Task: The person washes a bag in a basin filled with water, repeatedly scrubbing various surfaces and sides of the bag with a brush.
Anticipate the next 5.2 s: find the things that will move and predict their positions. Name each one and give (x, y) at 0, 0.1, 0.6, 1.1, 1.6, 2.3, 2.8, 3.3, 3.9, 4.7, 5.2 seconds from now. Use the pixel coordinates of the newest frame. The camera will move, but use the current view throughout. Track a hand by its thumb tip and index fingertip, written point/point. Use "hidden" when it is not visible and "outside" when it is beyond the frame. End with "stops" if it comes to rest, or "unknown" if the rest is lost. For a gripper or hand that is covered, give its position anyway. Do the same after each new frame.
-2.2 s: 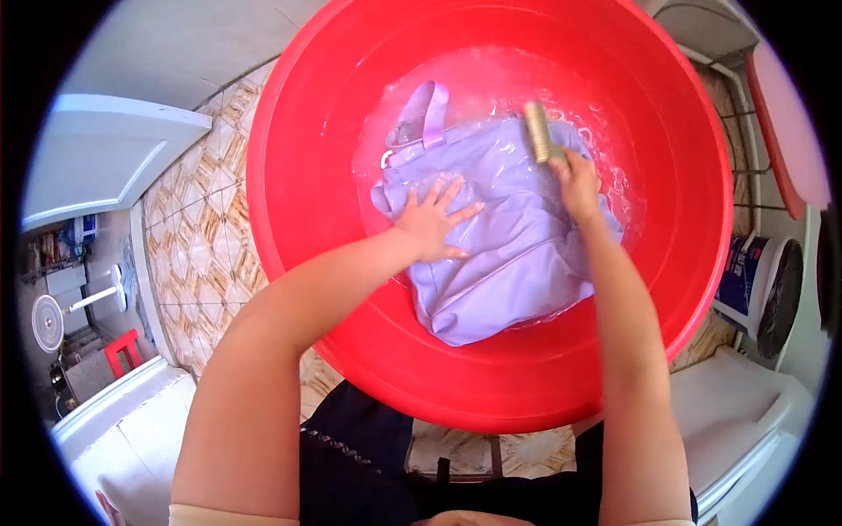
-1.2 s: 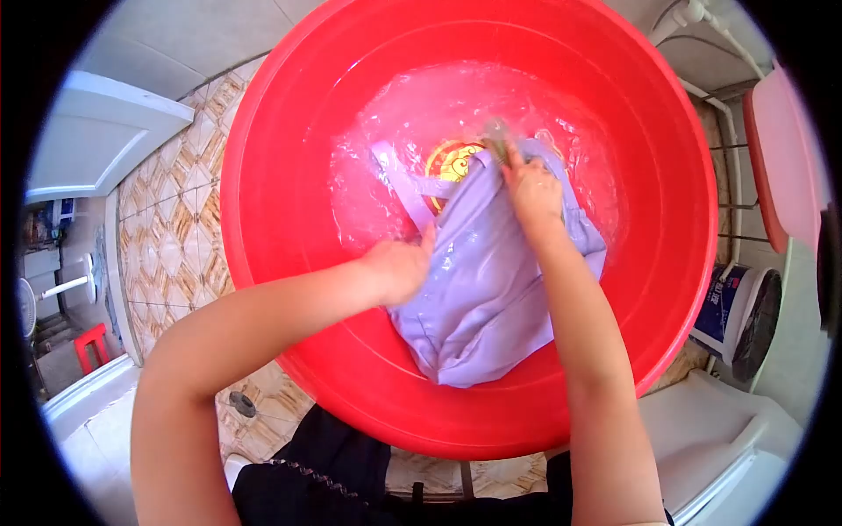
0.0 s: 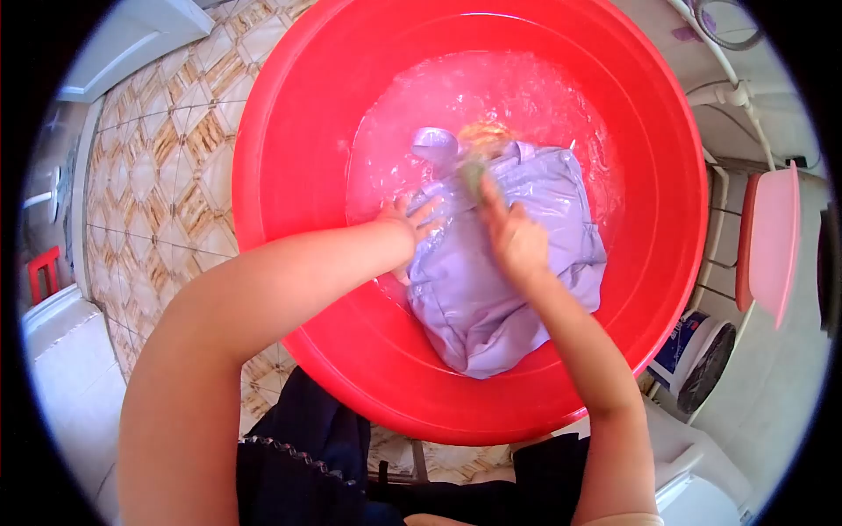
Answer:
lavender bag: (507, 256) (501, 259) (514, 252) hidden hidden (515, 247) (516, 251) (506, 244) (509, 237) stops
olive green scrub brush: (483, 195) (480, 216) (532, 199) (532, 199) (532, 199) (536, 145) (526, 153) (496, 162) (477, 162) (527, 149) (524, 160)
right hand: (489, 215)/(491, 180) (486, 228)/(485, 195) (604, 144)/(614, 120) unknown

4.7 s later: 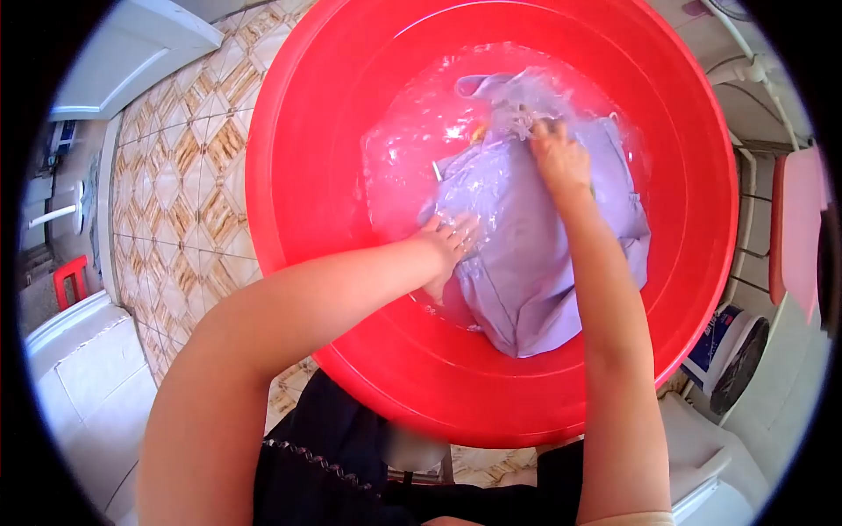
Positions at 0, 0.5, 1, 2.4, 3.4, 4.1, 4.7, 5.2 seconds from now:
lavender bag: (538, 232) (540, 233) (521, 246) (542, 143) (476, 226) (493, 235) (483, 248) (501, 232)
olive green scrub brush: (549, 137) (546, 148) (618, 221) (689, 173) (562, 183) (585, 203) (510, 168) (587, 153)
right hand: (535, 144)/(531, 120) (542, 166)/(549, 135) (598, 220)/(615, 227) (596, 179)/(622, 158) (559, 187)/(559, 173) (594, 196)/(598, 191) (507, 190)/(505, 153) (582, 167)/(598, 139)

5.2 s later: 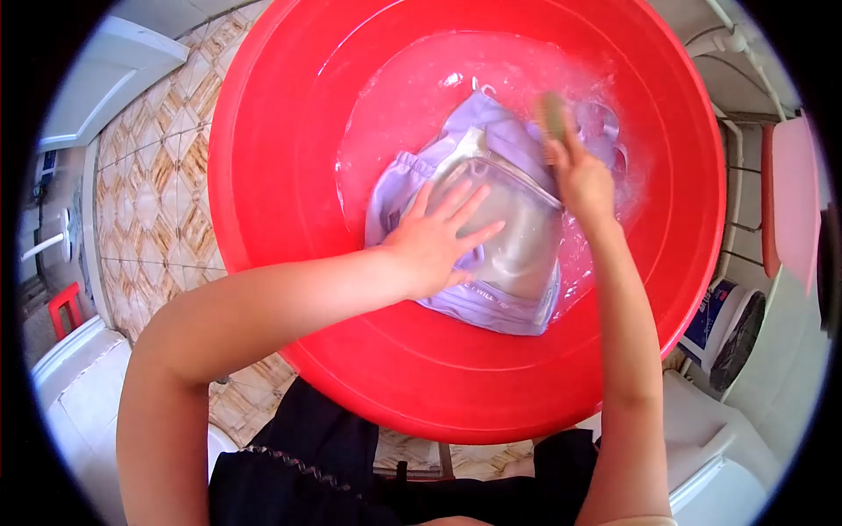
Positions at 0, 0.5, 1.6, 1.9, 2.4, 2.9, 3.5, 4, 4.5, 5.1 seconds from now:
lavender bag: (474, 224) hidden (443, 194) (439, 176) (439, 159) (446, 179) (458, 160) hidden hidden hidden
olive green scrub brush: (558, 134) (477, 136) (536, 172) (608, 180) (533, 161) (543, 164) (411, 215) (412, 225) (447, 204) (453, 139)
right hand: (555, 149)/(571, 118) (492, 150)/(496, 113) (540, 189)/(547, 153) (599, 184)/(616, 158) (538, 183)/(537, 145) (543, 181)/(546, 148) (426, 213)/(401, 180) (418, 233)/(400, 200) (459, 217)/(435, 186) (457, 168)/(446, 129)

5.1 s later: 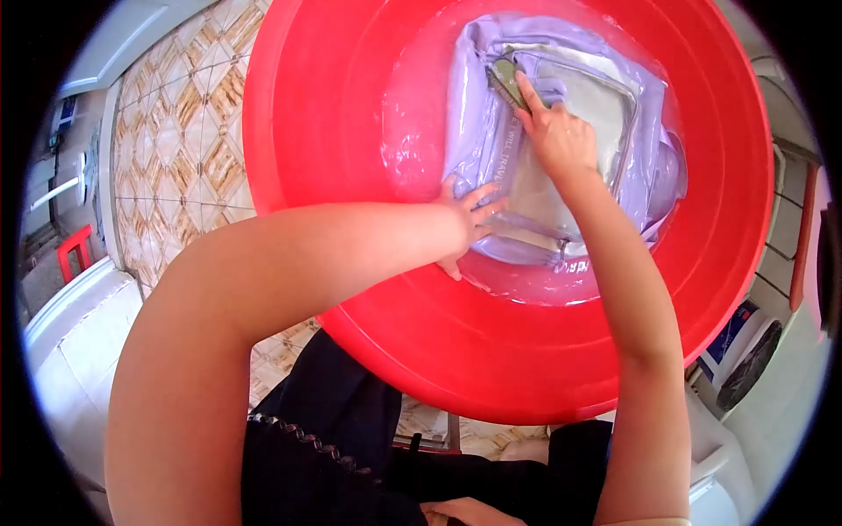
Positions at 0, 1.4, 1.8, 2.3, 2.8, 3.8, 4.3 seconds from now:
lavender bag: hidden (566, 144) (571, 146) (572, 169) (569, 168) (570, 168) (557, 190)
olive green scrub brush: (520, 96) (490, 126) (534, 168) (508, 84) (508, 94) (611, 121) (552, 116)
right hand: (520, 127)/(514, 85) (492, 143)/(489, 103) (536, 167)/(541, 140) (504, 112)/(502, 72) (510, 119)/(509, 81) (612, 122)/(626, 98) (557, 141)/(557, 102)

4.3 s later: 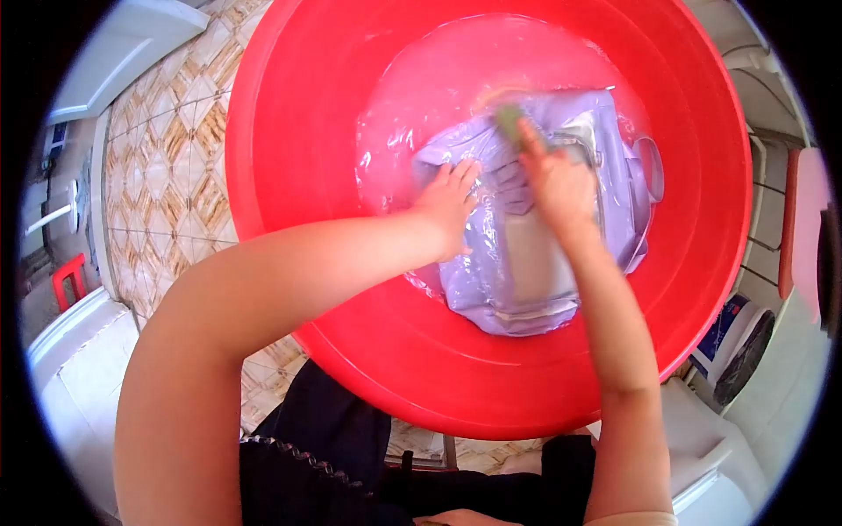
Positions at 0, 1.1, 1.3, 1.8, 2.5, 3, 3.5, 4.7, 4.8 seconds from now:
olive green scrub brush: (520, 138) (476, 154) (525, 115) (541, 99) (522, 133) (519, 121) (527, 95) (602, 113) (608, 139)
right hand: (526, 162)/(524, 124) (494, 169)/(496, 130) (524, 143)/(528, 117) (536, 116)/(543, 92) (516, 160)/(525, 124) (517, 144)/(523, 106) (519, 114)/(526, 83) (595, 122)/(613, 102) (599, 154)/(622, 138)

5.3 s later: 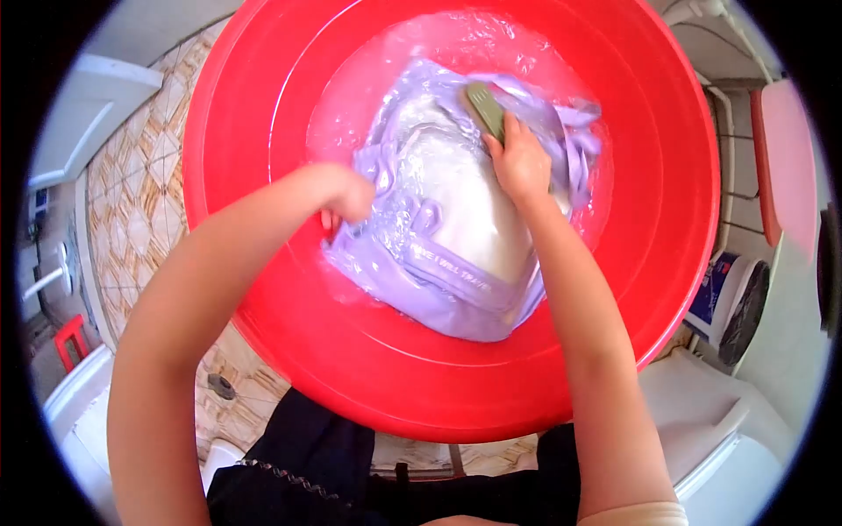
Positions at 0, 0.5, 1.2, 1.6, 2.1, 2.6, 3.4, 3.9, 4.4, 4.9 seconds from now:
lavender bag: (454, 204) (483, 202) (484, 212) (487, 210) (451, 199) (514, 169) (426, 162) (449, 170) (482, 169) (474, 194)
olive green scrub brush: (493, 118) (524, 115) (478, 149) (604, 142) (562, 140) (647, 107) (606, 167) (427, 159) (613, 162) (418, 160)
left hand: (360, 223)/(349, 220) (409, 247)/(431, 187) (404, 265)/(419, 206) (403, 267)/(418, 205) (506, 216)/(471, 186) (517, 170)/(522, 165) (339, 113)/(320, 112) (380, 152)/(368, 127) (446, 257)/(460, 200) (409, 282)/(448, 247)
right hand: (490, 140)/(510, 117) (513, 131)/(521, 102) (496, 162)/(502, 124) (596, 151)/(615, 144) (547, 161)/(526, 162) (609, 132)/(613, 130) (588, 169)/(614, 160) (431, 171)/(424, 134) (603, 168)/(620, 154) (430, 176)/(416, 139)

